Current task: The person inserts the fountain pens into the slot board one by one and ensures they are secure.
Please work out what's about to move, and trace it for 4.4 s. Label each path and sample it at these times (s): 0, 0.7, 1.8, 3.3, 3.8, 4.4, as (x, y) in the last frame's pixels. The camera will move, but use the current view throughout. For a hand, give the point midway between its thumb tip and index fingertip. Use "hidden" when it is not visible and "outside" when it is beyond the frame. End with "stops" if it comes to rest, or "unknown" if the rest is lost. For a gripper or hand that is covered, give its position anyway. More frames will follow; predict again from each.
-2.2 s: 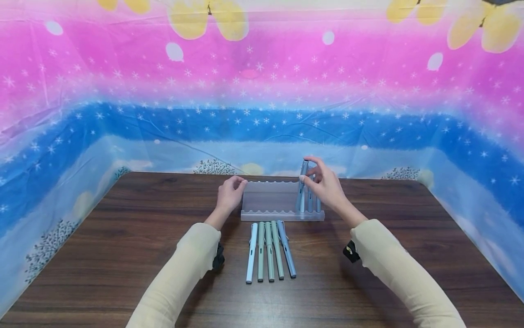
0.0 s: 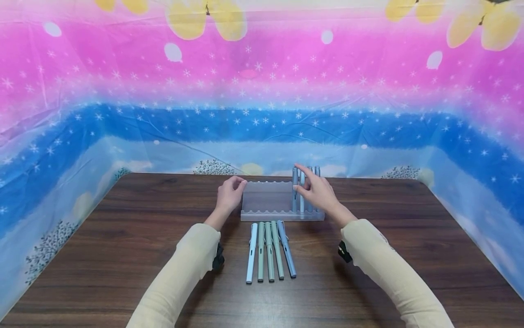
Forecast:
blue-gray fountain pen: (287, 248) (287, 248) (287, 248) (287, 248) (287, 249) (303, 251)
right hand: (288, 174) (288, 173) (291, 176) (279, 217) (275, 224) (283, 225)

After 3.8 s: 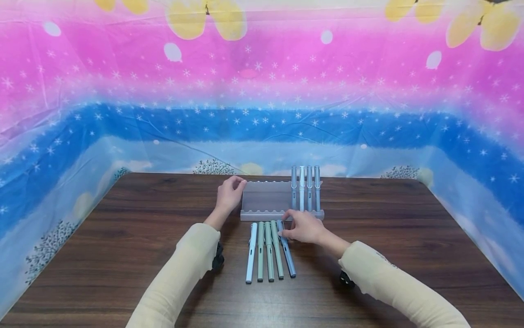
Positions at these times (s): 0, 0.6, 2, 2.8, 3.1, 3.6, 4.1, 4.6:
blue-gray fountain pen: (287, 249) (303, 251) (305, 251) (302, 233) (300, 221) (298, 202) (296, 193) (294, 186)
right hand: (275, 224) (282, 225) (281, 227) (284, 205) (286, 195) (286, 178) (287, 170) (286, 165)

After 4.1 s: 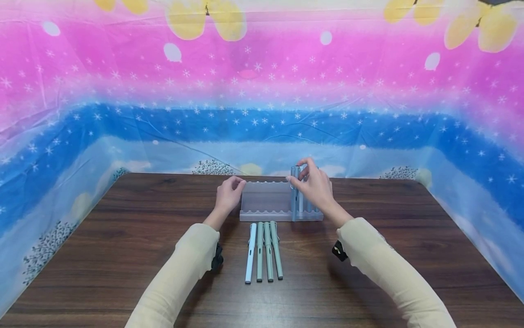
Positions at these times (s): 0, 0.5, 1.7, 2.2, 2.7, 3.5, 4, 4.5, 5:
blue-gray fountain pen: (296, 193) (293, 186) (289, 190) stops
right hand: (286, 170) (286, 165) (281, 173) (280, 175) (280, 174) (281, 173) (283, 185) (280, 202) (278, 216)

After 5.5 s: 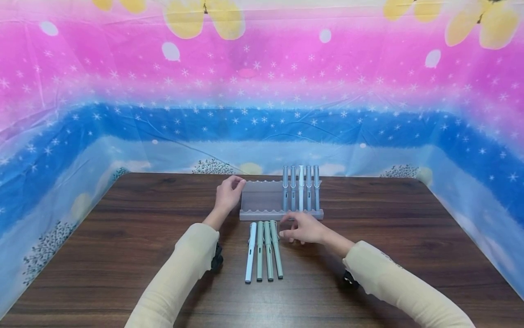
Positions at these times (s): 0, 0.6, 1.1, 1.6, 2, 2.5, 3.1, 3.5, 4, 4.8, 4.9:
green fountain pen: (276, 249) (275, 250) (281, 251) (288, 252) (287, 252) (289, 253) (292, 256) (294, 254) (295, 241) (290, 211) (290, 207)
right hand: (275, 224) (271, 223) (270, 224) (273, 227) (270, 227) (270, 228) (271, 232) (272, 228) (274, 214) (279, 186) (279, 183)

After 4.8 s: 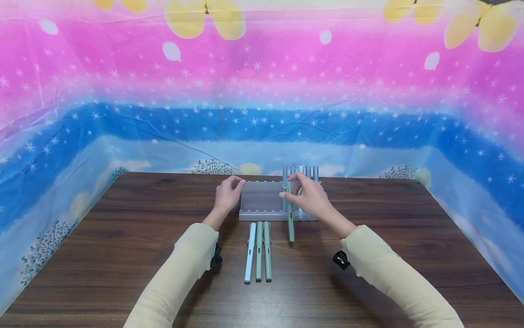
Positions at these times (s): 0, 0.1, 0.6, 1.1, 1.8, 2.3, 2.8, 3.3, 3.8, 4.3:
green fountain pen: (290, 211) (290, 207) (285, 191) (283, 186) (281, 190) (279, 191) stops
right hand: (278, 187) (279, 183) (277, 169) (276, 165) (271, 171) stops

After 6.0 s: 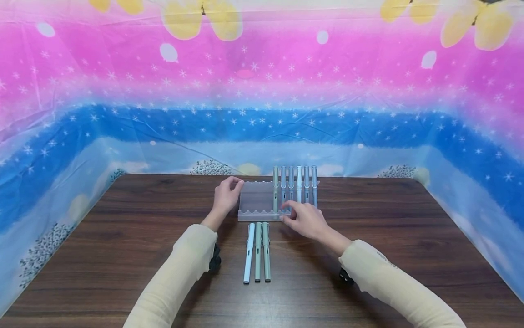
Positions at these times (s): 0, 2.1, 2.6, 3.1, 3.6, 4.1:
green fountain pen: (266, 251) (276, 257) (279, 258) (282, 259) (283, 253) (285, 241)
right hand: (275, 210) (267, 227) (265, 231) (265, 231) (266, 225) (267, 212)

